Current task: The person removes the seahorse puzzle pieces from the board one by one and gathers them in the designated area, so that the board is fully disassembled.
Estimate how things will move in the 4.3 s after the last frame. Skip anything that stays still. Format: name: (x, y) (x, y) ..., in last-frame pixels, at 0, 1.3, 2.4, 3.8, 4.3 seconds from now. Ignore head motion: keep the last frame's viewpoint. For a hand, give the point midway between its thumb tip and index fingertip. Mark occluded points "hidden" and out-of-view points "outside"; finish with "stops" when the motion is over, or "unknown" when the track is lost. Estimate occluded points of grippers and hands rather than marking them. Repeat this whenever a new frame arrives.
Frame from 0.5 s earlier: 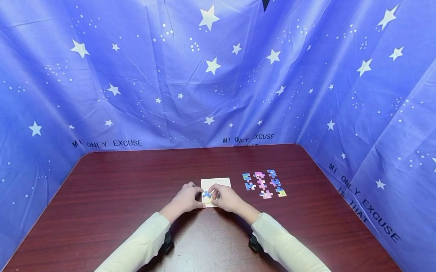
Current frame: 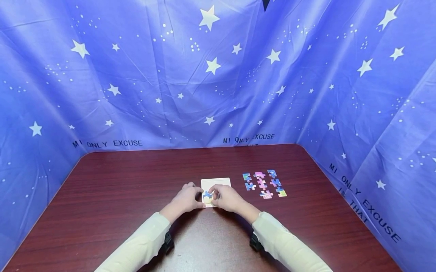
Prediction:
blue and cream puzzle piece: (208, 197) (219, 195) (229, 195) (247, 196) (251, 197)
right hand: (213, 200) (223, 197) (234, 197) (253, 198) (257, 199)

